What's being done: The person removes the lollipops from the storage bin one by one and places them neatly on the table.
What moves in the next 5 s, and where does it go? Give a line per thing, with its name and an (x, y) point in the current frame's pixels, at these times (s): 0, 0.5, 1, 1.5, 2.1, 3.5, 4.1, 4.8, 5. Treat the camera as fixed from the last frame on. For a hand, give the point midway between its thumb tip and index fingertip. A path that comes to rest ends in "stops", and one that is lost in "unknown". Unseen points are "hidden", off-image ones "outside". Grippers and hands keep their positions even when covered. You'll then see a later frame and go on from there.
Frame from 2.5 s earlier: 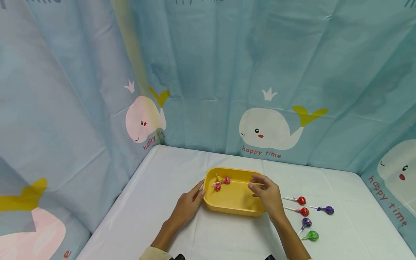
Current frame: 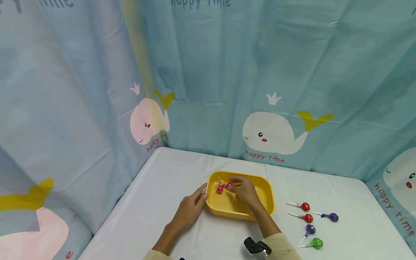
pink lollipop: (228, 186) (227, 186) (228, 187) (233, 188) (239, 190) (272, 196) (289, 201) (312, 212) (318, 215)
right hand: (225, 185) (224, 188) (224, 189) (229, 190) (236, 191) (270, 195) (288, 200) (312, 212) (318, 215)

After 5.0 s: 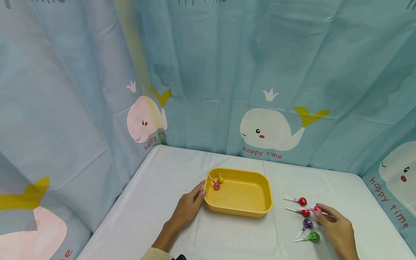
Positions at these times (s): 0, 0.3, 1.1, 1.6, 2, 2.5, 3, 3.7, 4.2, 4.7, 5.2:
pink lollipop: (315, 209) (321, 213) (329, 219) stops
right hand: (315, 210) (322, 213) (330, 222) (329, 222) (332, 222) (327, 211) (311, 202) (292, 195) (280, 191) (270, 189) (259, 186)

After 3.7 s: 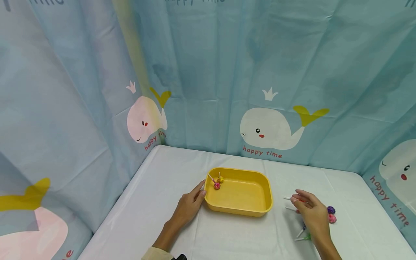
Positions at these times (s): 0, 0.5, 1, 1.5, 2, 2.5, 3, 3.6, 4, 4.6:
right hand: (292, 194) (280, 190) (270, 188) (259, 186) (248, 185) (236, 182) (226, 181) (219, 183) (217, 184) (213, 185)

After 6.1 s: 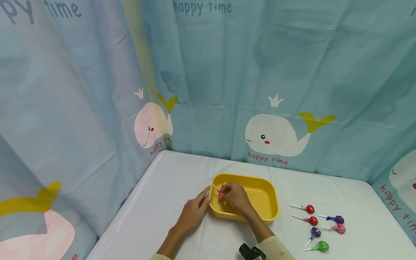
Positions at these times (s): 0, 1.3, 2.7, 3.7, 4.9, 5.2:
pink lollipop: (220, 193) (244, 195) (274, 201) (307, 213) (336, 230) (340, 233)
right hand: (217, 197) (240, 195) (272, 200) (306, 211) (336, 231) (340, 234)

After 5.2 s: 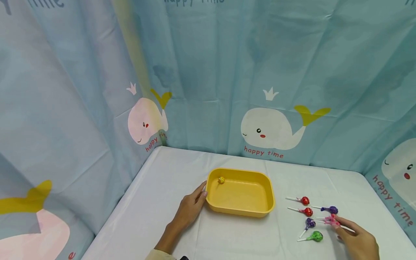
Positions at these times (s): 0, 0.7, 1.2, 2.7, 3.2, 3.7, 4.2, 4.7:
right hand: (334, 224) (338, 232) (338, 233) (306, 204) (287, 197) (276, 192) (265, 191) (256, 188)

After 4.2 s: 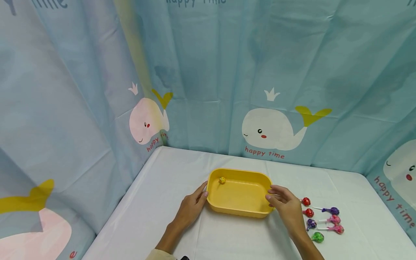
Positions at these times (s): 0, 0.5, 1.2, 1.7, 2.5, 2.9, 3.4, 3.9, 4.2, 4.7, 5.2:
right hand: (266, 191) (257, 189) (241, 185) (232, 182) (225, 180) (223, 180) (219, 180) (216, 184) (214, 184) (213, 184) (216, 187)

